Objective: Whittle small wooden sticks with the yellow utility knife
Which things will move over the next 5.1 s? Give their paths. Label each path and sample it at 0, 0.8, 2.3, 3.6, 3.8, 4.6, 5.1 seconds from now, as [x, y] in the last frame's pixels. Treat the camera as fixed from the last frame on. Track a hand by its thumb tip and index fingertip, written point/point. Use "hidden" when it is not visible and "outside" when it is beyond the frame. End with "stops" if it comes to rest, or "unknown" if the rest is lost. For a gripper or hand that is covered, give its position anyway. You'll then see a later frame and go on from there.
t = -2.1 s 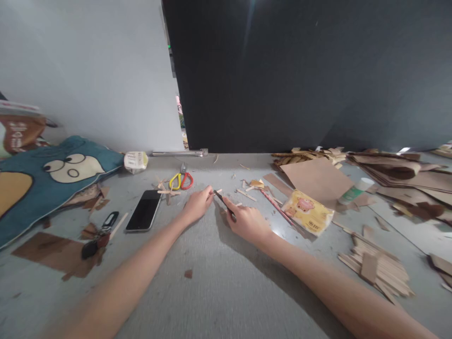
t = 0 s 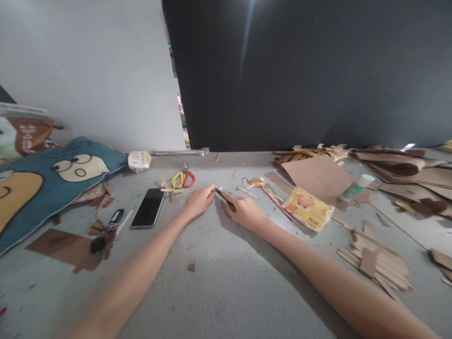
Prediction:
small wooden stick: [216, 189] [216, 189] [207, 176] [213, 187] stops
left hand: [215, 194]/[214, 197] [213, 193]/[214, 196] [206, 180]/[207, 179] [210, 189]/[210, 192] [210, 189]/[210, 193] [212, 191]/[211, 195] [212, 192]/[212, 197]

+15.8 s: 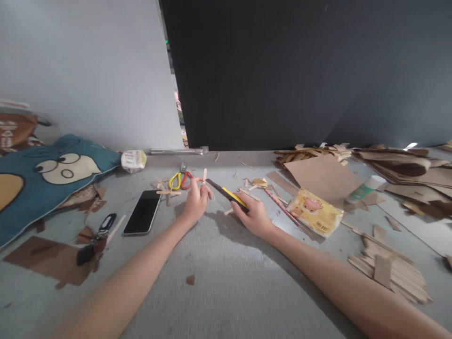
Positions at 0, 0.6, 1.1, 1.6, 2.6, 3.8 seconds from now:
left hand: [206, 185]/[204, 182] [205, 184]/[204, 182] [206, 185]/[205, 182] [206, 185]/[206, 179] [209, 185]/[210, 176] [205, 182]/[206, 177]
right hand: [233, 203]/[228, 201] [233, 203]/[228, 200] [232, 203]/[227, 198] [232, 204]/[227, 199] [233, 204]/[228, 203] [235, 194]/[238, 203]

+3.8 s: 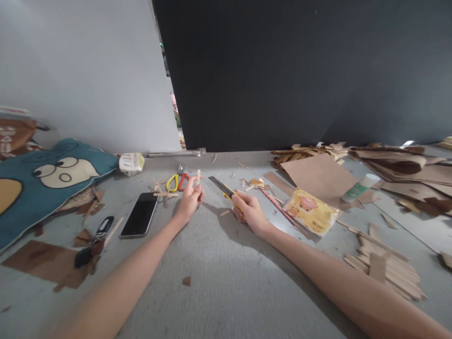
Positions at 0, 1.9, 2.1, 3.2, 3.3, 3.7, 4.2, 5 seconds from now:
yellow and black utility knife: [227, 191] [227, 191] [231, 189] [224, 201] stops
small wooden stick: [198, 178] [205, 189] [209, 185] [210, 187] [210, 189] stops
left hand: [202, 183]/[203, 179] [206, 188]/[207, 192] [206, 187]/[207, 190] [204, 189]/[206, 194] [204, 191]/[206, 196] [205, 193]/[207, 196] stops
right hand: [231, 194]/[234, 204] [232, 195]/[228, 196] [234, 196]/[229, 189] [228, 209]/[221, 194] [228, 210]/[221, 196] [227, 211]/[221, 198] [226, 211]/[220, 198] [227, 205]/[216, 200]

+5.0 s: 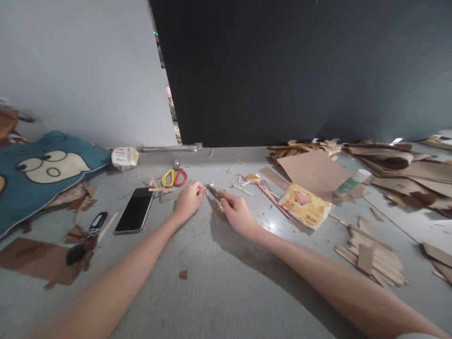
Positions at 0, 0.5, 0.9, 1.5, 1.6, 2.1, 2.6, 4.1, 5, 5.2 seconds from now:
yellow and black utility knife: [217, 196] [222, 189] [219, 191] [219, 192] [219, 192] [224, 185] [227, 183] [218, 192] [218, 199] [218, 199]
small wooden stick: [208, 186] [200, 178] [200, 176] [198, 176] [199, 175] [210, 193] [210, 195] [202, 177] [206, 186] [206, 185]
left hand: [203, 189]/[203, 194] [198, 182]/[201, 182] [199, 180]/[200, 182] [198, 180]/[196, 183] [199, 180]/[197, 182] [209, 192]/[210, 195] [205, 192]/[207, 194] [201, 179]/[196, 183] [203, 187]/[203, 191] [201, 186]/[202, 191]
right hand: [223, 201]/[212, 196] [226, 199]/[221, 186] [223, 201]/[218, 188] [223, 202]/[216, 188] [223, 202]/[216, 188] [227, 195]/[224, 183] [230, 193]/[224, 186] [222, 204]/[215, 187] [222, 205]/[215, 193] [220, 206]/[214, 194]

